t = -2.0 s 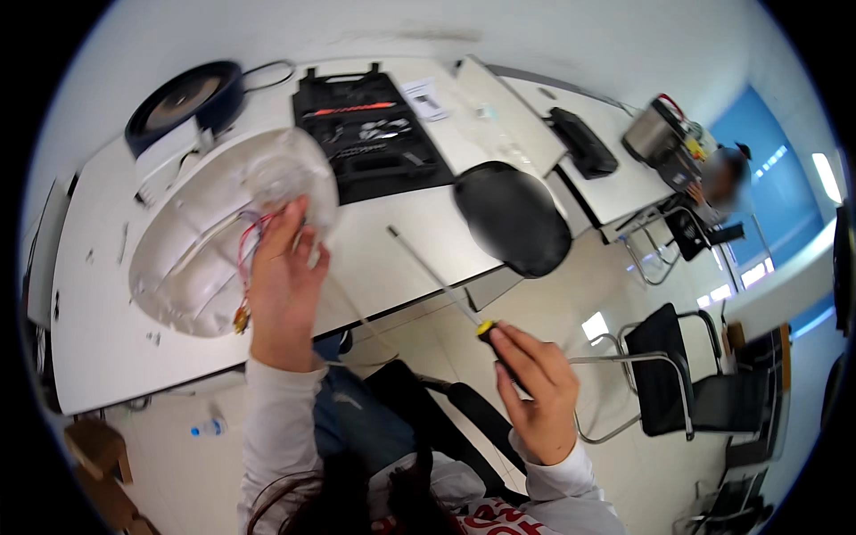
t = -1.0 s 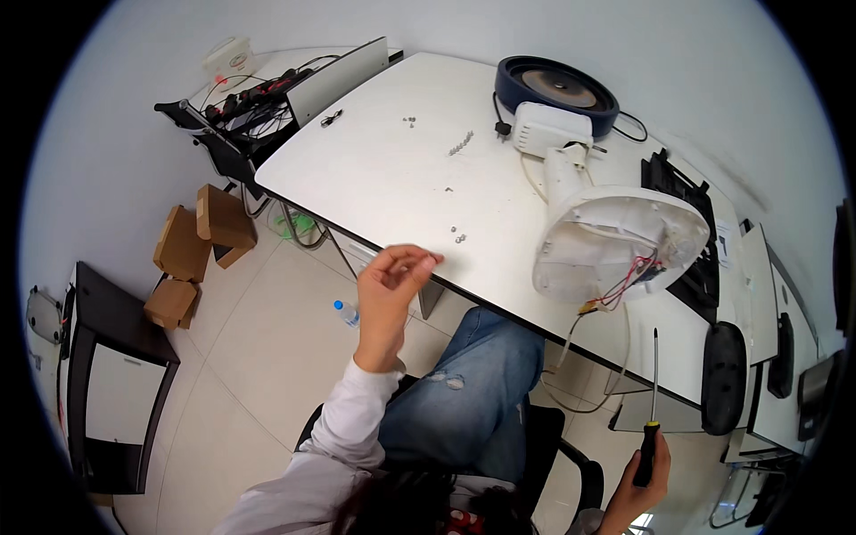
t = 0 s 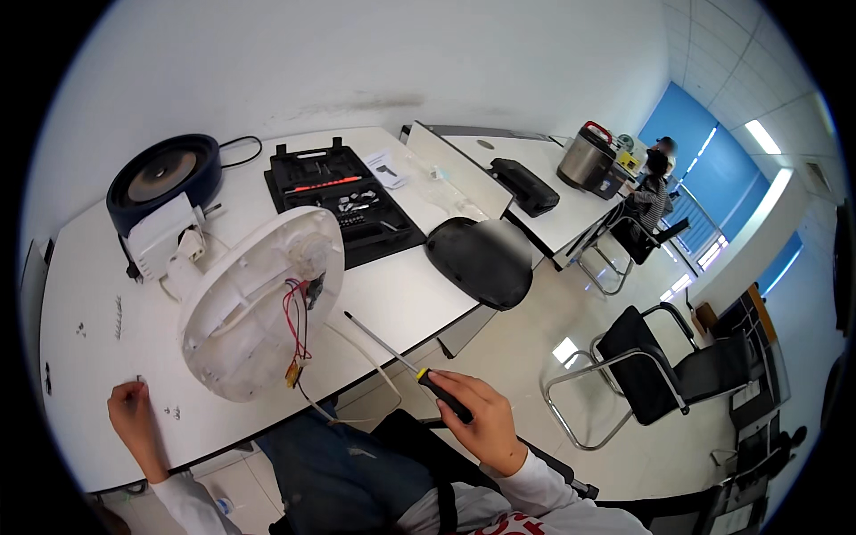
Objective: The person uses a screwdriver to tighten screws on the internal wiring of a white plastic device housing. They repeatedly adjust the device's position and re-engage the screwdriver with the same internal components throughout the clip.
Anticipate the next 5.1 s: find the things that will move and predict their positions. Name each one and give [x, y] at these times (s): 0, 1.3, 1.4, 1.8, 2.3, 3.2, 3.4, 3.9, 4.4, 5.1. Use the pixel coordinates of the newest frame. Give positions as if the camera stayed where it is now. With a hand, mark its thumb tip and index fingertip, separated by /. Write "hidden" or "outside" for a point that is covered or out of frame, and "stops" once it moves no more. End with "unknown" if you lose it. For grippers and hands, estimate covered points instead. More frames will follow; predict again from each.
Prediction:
black and yellow screwdriver: [412, 368] [467, 360] [435, 372] [397, 398] [394, 400] [414, 389] [428, 381] [439, 374] [418, 386] [406, 395]
small metal screw: [139, 379] hidden hidden [414, 455] [426, 461] [440, 454] [440, 440] [434, 443] [427, 447] [428, 457]
left hand: [139, 391]/[135, 387] [155, 434]/[136, 416] [241, 450]/[225, 441] [407, 460]/[400, 454] [411, 467]/[415, 460] [420, 465]/[432, 459] [414, 463]/[423, 461] [414, 458]/[414, 457] [419, 453]/[409, 449] [420, 462]/[419, 460]
right hand: [444, 401]/[436, 374] [474, 408]/[463, 391] [444, 427]/[435, 415] [413, 457]/[409, 445] [420, 461]/[418, 452] [428, 453]/[433, 443] [434, 445]/[438, 437] [448, 428]/[448, 424] [426, 453]/[423, 441] [423, 454]/[421, 447]

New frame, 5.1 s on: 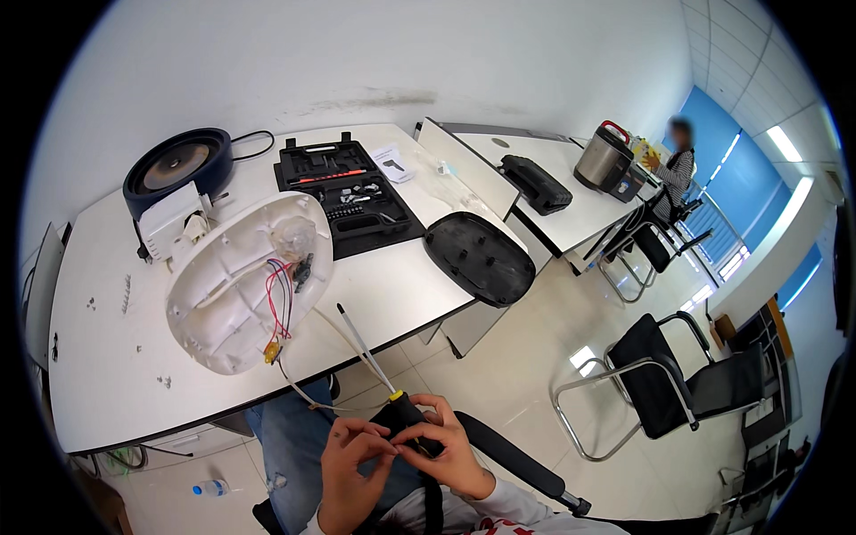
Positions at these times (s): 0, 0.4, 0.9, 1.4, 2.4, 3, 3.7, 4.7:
black and yellow screwdriver: [388, 384] [401, 385] [493, 369] [490, 383] [483, 387] [528, 373] [572, 504] hidden
white power cord: [364, 408] [364, 408] [364, 408] [387, 402] [338, 502] [286, 494] [277, 449] [274, 458]
left hand: [394, 453]/[392, 451] [415, 467]/[422, 458] [361, 435]/[348, 417] [344, 363]/[335, 353] [289, 422]/[303, 405] [277, 433]/[282, 422] [275, 443]/[258, 414] [276, 442]/[262, 414]
right hand: [401, 447]/[398, 438] [410, 448]/[413, 435] [497, 399]/[493, 406] [498, 404]/[486, 406] [497, 416]/[486, 416] [518, 406]/[523, 388] [650, 500]/[728, 431] [604, 513]/[678, 478]

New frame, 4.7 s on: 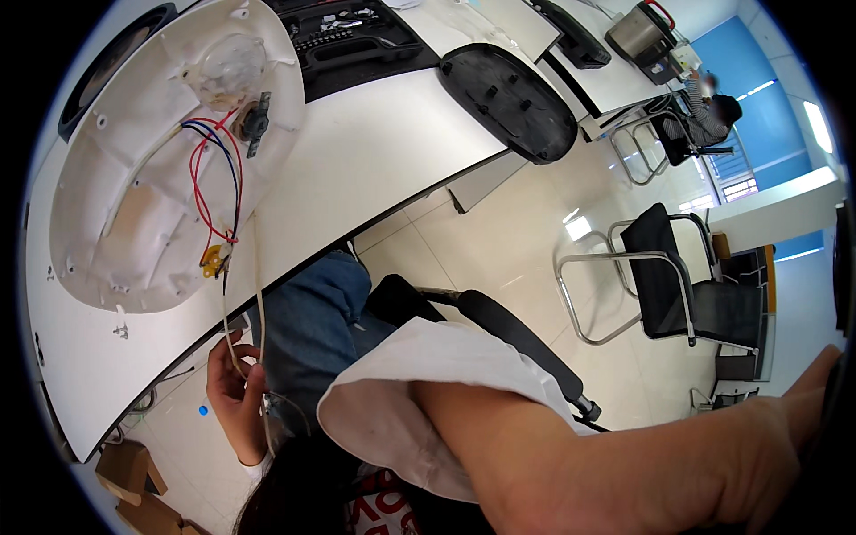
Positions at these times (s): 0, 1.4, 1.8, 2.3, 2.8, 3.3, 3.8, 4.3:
black and yellow screwdriver: hidden [345, 94] [457, 201] [397, 214] stops
white plastic fan housing: [174, 158] [174, 158] [174, 158] [149, 198] [155, 200] stops
white power cord: [261, 388] [245, 397] [212, 407] [212, 407] [212, 407] [212, 407] hidden hidden
left hand: [260, 364]/[237, 330] [240, 383]/[221, 380] [161, 430]/[123, 418] [110, 208]/[83, 170] [124, 214]/[94, 177] [134, 206]/[102, 167] [141, 202]/[109, 157] [151, 192]/[120, 145]

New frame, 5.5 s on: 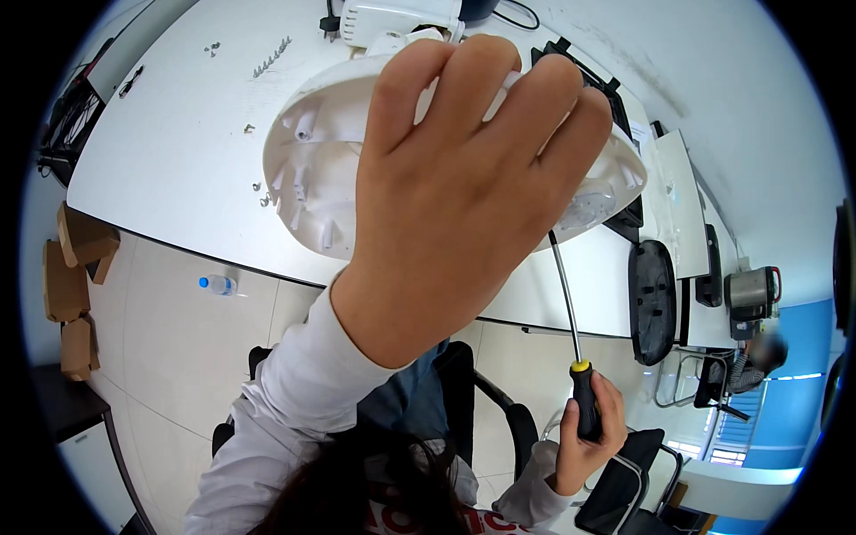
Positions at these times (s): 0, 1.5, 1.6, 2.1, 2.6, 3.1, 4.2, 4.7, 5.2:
white plastic fan housing: hidden [450, 168] [450, 169] [450, 167] [447, 170] [449, 164] [455, 152] stops
right hand: [570, 404]/[593, 374] [583, 399]/[612, 391] [582, 398]/[611, 391] [587, 389]/[579, 386] [579, 392]/[584, 369] [580, 387]/[603, 367] [608, 425]/[551, 411] [564, 417]/[577, 393] [561, 422]/[593, 400]

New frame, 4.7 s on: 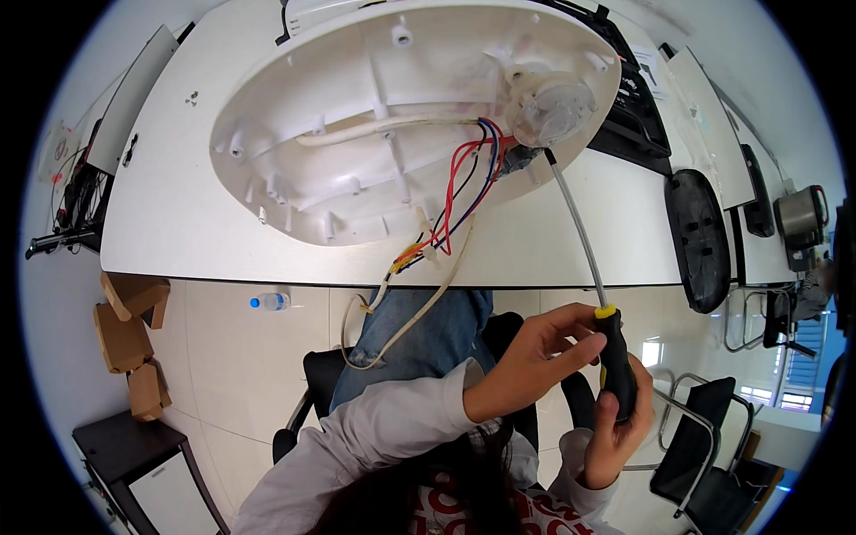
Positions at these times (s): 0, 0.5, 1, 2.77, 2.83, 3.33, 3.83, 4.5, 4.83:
black and yellow screwdriver: [598, 285] [604, 286] [608, 279] [620, 272] [621, 272] [624, 267] [627, 269] stops
left hand: [597, 344]/[609, 324] [619, 350]/[618, 322] [615, 339]/[630, 310] [642, 332]/[643, 301] [644, 328]/[644, 301] [632, 316]/[642, 280] [639, 309]/[642, 289] [636, 273]/[636, 246] [658, 340]/[655, 312]
right hand: [606, 389]/[622, 358] [607, 392]/[638, 367] [615, 383]/[634, 351] [624, 378]/[652, 352] [624, 378]/[652, 353] [644, 369]/[655, 341] [645, 371]/[666, 343] [642, 367]/[655, 360] [637, 374]/[676, 353]

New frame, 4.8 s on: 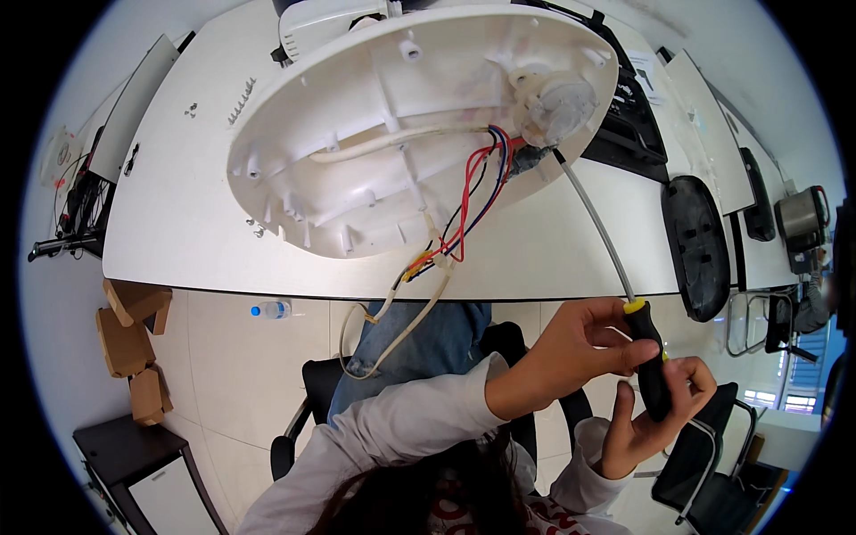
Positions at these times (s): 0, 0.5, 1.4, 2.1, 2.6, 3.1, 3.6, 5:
left hand: [649, 352]/[648, 322] [647, 347]/[653, 317] [646, 346]/[652, 307] [636, 341]/[650, 304] [627, 327]/[638, 286] [622, 307]/[633, 281] [570, 234]/[589, 214] [551, 160]/[563, 161]
right hand: [629, 386]/[669, 364] [645, 384]/[668, 363] [628, 378]/[638, 369] [628, 373]/[646, 366] [635, 368]/[649, 351] [660, 375]/[641, 341] [627, 373]/[654, 356] [615, 380]/[637, 347]

